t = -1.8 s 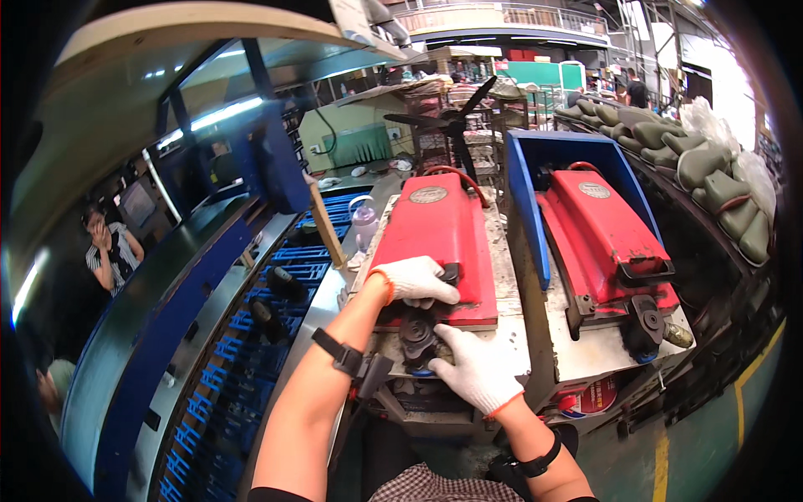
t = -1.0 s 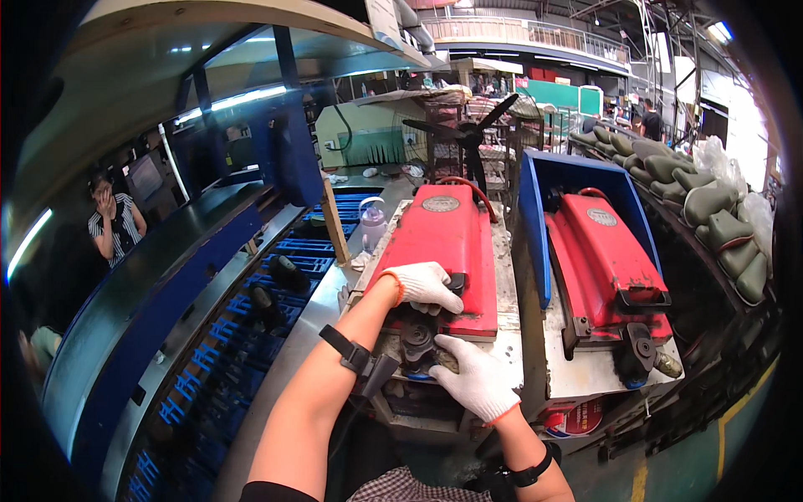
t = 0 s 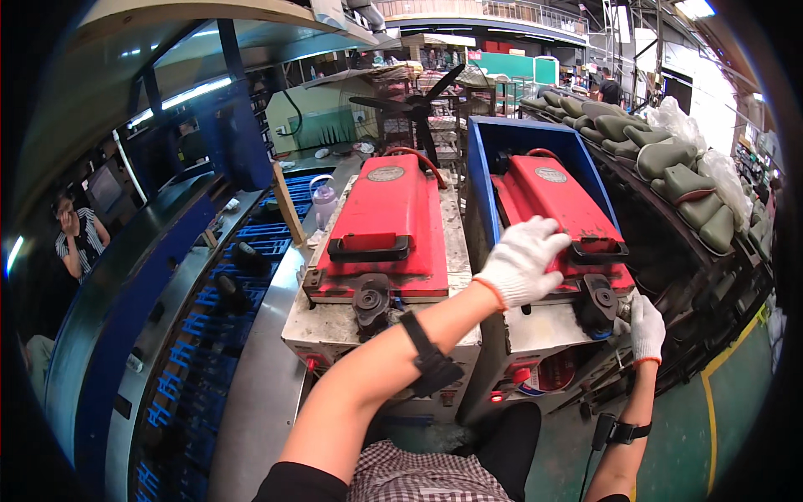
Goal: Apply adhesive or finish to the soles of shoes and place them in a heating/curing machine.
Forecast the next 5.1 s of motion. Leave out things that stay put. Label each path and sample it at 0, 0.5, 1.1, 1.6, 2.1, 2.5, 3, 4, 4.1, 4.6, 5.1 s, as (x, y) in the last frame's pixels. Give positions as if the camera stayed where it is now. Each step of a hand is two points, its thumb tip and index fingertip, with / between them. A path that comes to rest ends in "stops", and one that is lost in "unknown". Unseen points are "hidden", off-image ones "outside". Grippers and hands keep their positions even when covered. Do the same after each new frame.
red press lid with black handle: (562, 213) (562, 215) (570, 184) (586, 134) (578, 124) stops
black shoe on green last: hidden hidden hidden hidden (507, 284) (420, 363) (369, 376) (192, 325) (193, 326) (209, 329) (209, 329)
left hand: (555, 275)/(562, 238) (583, 289)/(599, 253) (608, 193)/(611, 161) (577, 210)/(585, 154) (393, 261)/(371, 217) (386, 367)/(335, 278) (307, 359)/(285, 320) (213, 328)/(194, 334) (212, 325)/(194, 331) (155, 414)/(152, 439) (156, 424)/(164, 428)
right hand: (637, 297)/(635, 300) (618, 337)/(624, 315) (574, 273)/(581, 235) (563, 231)/(566, 215) (564, 305)/(533, 278) (500, 400)/(461, 365) (450, 398)/(415, 380) (411, 326)/(396, 310) (413, 327)/(398, 309) (397, 330)/(390, 313) (391, 332)/(388, 313)

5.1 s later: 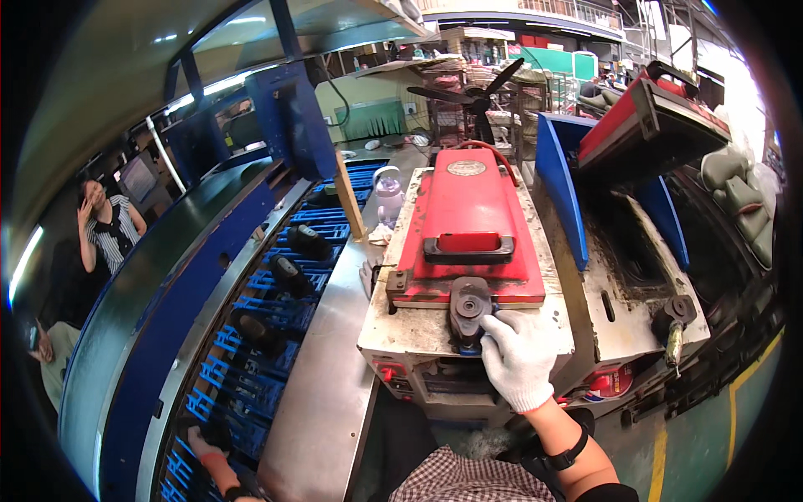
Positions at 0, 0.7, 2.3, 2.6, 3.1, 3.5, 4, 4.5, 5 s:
red press lid with black handle: (652, 125) (652, 125) (679, 170) (648, 217) (640, 228) stops
black shoe on green last: (205, 433) (484, 302) (647, 248) hidden hidden hidden hidden hidden hidden
left hand: (197, 422)/(204, 425) (439, 385)/(448, 323) (655, 161)/(642, 163) (645, 250)/(643, 238) (634, 278)/(630, 247) (634, 280)/(630, 248) (625, 282)/(622, 250) (629, 287)/(617, 243) (499, 267)/(480, 258)
right hand: (491, 340)/(492, 321) (520, 412)/(528, 315) (653, 356)/(659, 326) (666, 357)/(665, 344) (672, 352)/(671, 345) (677, 350)/(674, 341) (702, 339)/(704, 326) (678, 260)/(677, 250) (681, 259)/(678, 258)

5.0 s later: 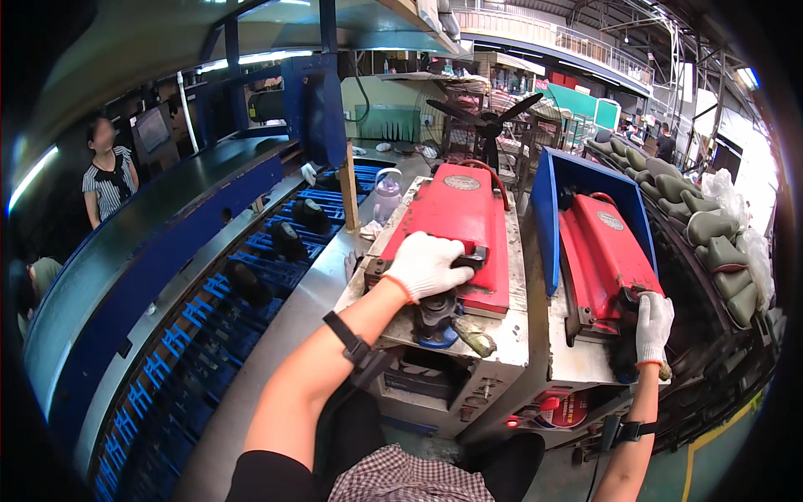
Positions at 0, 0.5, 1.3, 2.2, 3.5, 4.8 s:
left hand: (466, 272)/(450, 262) (474, 276)/(462, 262) (488, 267)/(458, 262) (488, 268)/(456, 260) (488, 268)/(457, 260) (483, 281)/(450, 281)
right hand: (645, 300)/(643, 299) (648, 297)/(645, 299) (646, 295)/(644, 296) (647, 298)/(644, 298) (645, 298)/(644, 296) (631, 309)/(633, 314)

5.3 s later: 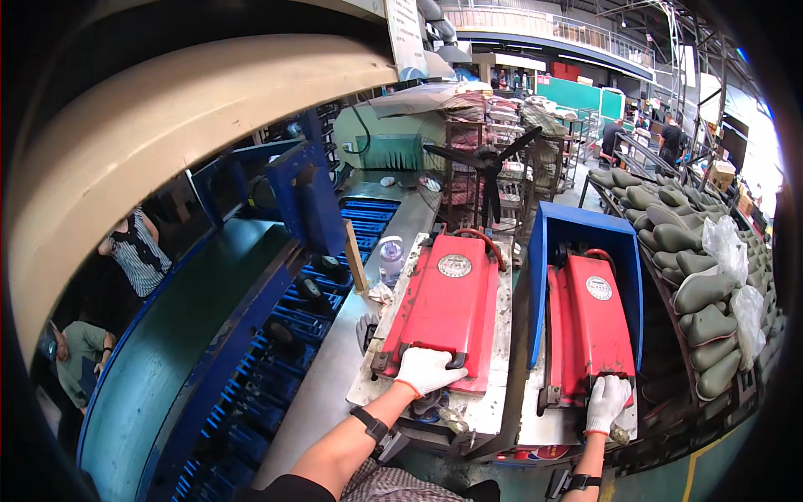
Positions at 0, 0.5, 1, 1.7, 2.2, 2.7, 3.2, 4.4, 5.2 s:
red press lid with black handle: (445, 311) (445, 311) (445, 311) (445, 316) (448, 325) (448, 289) (426, 295) (369, 330) (369, 330)
black shoe on green last: hidden hidden hidden hidden hidden (450, 317) (455, 318) (262, 344) (267, 351)
left hand: (466, 373)/(440, 370) (469, 365)/(447, 359) (470, 362)/(445, 352) (468, 364)/(451, 349) (450, 359)/(447, 342) (439, 311)/(440, 281) (407, 329)/(406, 305) (273, 349)/(253, 352) (203, 425)/(203, 435)
right hand: (601, 379)/(602, 386) (609, 370)/(611, 374) (608, 365)/(609, 370) (464, 397)/(469, 383) (388, 428)/(388, 402) (442, 336)/(457, 311) (458, 312)/(464, 300) (492, 385)/(494, 372) (491, 382)/(494, 367)

